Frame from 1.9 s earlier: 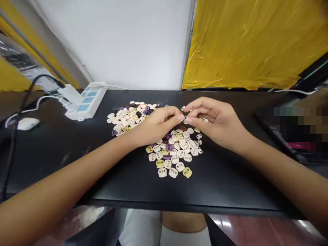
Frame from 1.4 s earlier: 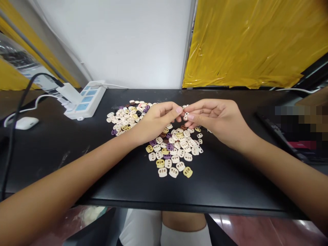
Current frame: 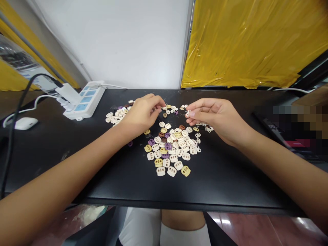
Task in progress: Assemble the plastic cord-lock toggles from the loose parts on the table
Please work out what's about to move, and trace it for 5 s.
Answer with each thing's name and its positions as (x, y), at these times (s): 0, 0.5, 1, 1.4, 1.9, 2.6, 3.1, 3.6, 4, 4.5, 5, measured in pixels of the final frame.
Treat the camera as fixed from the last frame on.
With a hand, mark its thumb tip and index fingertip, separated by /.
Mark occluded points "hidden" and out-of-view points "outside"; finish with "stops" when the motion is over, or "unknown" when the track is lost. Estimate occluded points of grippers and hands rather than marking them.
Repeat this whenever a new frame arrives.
small white toggle insert: (188, 114) (187, 115) (183, 119) (183, 120) (187, 116) (187, 114) (184, 119) (185, 118) (186, 118) (183, 124) (185, 126)
cream toggle shell: (164, 108) (163, 112) (175, 121) (174, 123) (159, 108) hidden hidden hidden hidden hidden hidden
white toggle shell: hidden hidden hidden hidden hidden hidden (176, 115) (179, 114) (181, 119) (180, 125) (182, 128)
left hand: (158, 110)/(165, 109) (166, 116)/(168, 108) (180, 128)/(178, 117) (178, 129)/(178, 121) (159, 111)/(164, 107) (160, 110)/(162, 111) (178, 119)/(182, 118) (182, 118)/(185, 116) (182, 118)/(179, 126) (182, 124)/(178, 133) (185, 127)/(180, 135)
right hand: (185, 114)/(187, 111) (185, 115)/(186, 112) (183, 122)/(181, 117) (181, 122)/(181, 118) (184, 116)/(186, 113) (186, 116)/(187, 112) (184, 120)/(185, 117) (186, 118)/(186, 118) (186, 118)/(187, 116) (182, 124)/(184, 121) (180, 128)/(191, 123)

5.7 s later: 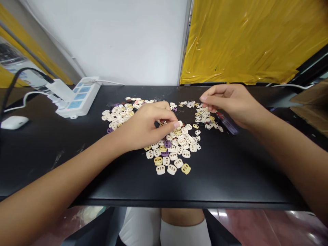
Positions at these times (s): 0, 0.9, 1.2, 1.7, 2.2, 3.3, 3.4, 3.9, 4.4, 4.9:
small white toggle insert: hidden hidden hidden hidden hidden (182, 117) (185, 112) (188, 110) (183, 115) (182, 118)
left hand: (180, 125)/(179, 132) (163, 113)/(170, 106) (164, 114)/(169, 109) (167, 112)/(171, 107) (166, 110)/(167, 113) (181, 118)/(185, 111) (165, 101)/(168, 93) (139, 102)/(145, 104) (174, 115)/(176, 113) (178, 114)/(179, 115)
right hand: (198, 100)/(202, 104) (198, 118)/(198, 120) (199, 105)/(198, 106) (192, 116)/(186, 117) (189, 117)/(181, 115) (181, 118)/(183, 116) (184, 113)/(184, 109) (184, 111)/(188, 111) (181, 116)/(182, 115) (180, 119)/(181, 118)

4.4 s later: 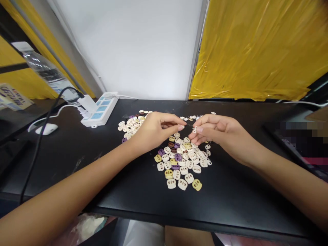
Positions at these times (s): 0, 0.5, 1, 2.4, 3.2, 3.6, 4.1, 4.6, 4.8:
white toggle shell: hidden (187, 128) (186, 128) (192, 134) (191, 131) (191, 134) (191, 130) (194, 132) (195, 132)
left hand: (186, 129)/(188, 127) (190, 128)/(191, 129) (187, 130)/(190, 127) (200, 140)/(189, 136) (200, 139)/(192, 132) (202, 142)/(193, 136) (200, 142)/(192, 132) (201, 145)/(195, 132) (203, 145)/(197, 133)
right hand: (193, 130)/(194, 129) (192, 133)/(193, 132) (192, 133)/(193, 132) (191, 135)/(200, 136) (192, 135)/(201, 134) (191, 137)/(203, 136) (196, 130)/(206, 131) (197, 130)/(209, 132) (200, 127)/(213, 132)

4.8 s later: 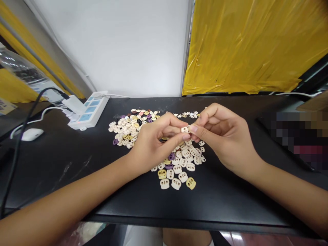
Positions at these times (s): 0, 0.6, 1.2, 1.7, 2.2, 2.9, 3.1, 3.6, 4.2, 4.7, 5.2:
left hand: (194, 143)/(187, 131) (196, 143)/(186, 129) (200, 143)/(191, 133) (200, 143)/(189, 133) (196, 145)/(186, 134) (188, 135)/(189, 130) (177, 128)/(178, 129) (157, 117)/(159, 122) (156, 122)/(162, 118) (164, 120)/(162, 125) (162, 110)/(155, 124)
right hand: (188, 125)/(203, 129) (188, 126)/(206, 133) (191, 129)/(196, 125) (190, 134)/(193, 125) (186, 139)/(189, 138) (182, 136)/(186, 136) (185, 127)/(186, 130) (190, 128)/(187, 130) (185, 136)/(176, 124) (200, 116)/(193, 114) (203, 121)/(197, 122)

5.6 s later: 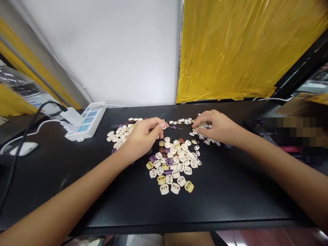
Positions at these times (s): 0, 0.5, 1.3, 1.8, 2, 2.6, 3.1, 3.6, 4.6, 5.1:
pale toggle shell: (163, 126) (161, 126) (168, 134) (152, 121) hidden hidden hidden hidden hidden hidden
cream toggle shell: hidden hidden hidden hidden hidden hidden (169, 133) (175, 138) (177, 139) (176, 141)
left hand: (166, 124)/(168, 129) (159, 126)/(161, 130) (168, 133)/(169, 136) (151, 123)/(155, 121) (157, 132)/(161, 131) (152, 126)/(156, 127) (171, 135)/(170, 133) (178, 141)/(176, 133) (183, 140)/(178, 136) (186, 144)/(170, 140)
right hand: (197, 129)/(192, 129) (198, 132)/(193, 132) (198, 131)/(196, 131) (199, 132)/(201, 133) (201, 131)/(202, 134) (206, 131)/(199, 131) (198, 129)/(199, 130) (181, 139)/(181, 134) (178, 143)/(182, 138) (178, 146)/(185, 142)

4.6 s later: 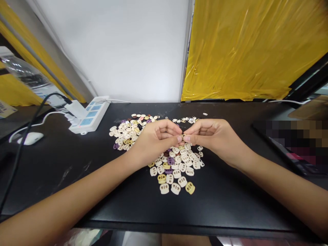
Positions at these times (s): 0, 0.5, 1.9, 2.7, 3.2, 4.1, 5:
left hand: (186, 139)/(181, 135) (190, 144)/(173, 138) (184, 143)/(170, 143) (183, 143)/(167, 142) (187, 141)/(175, 136) (151, 141)/(152, 139) (151, 141)/(148, 144)
right hand: (181, 143)/(185, 137) (181, 145)/(188, 142) (184, 140)/(183, 143) (180, 141)/(179, 144) (187, 141)/(185, 131) (201, 136)/(204, 136) (200, 122)/(196, 123)

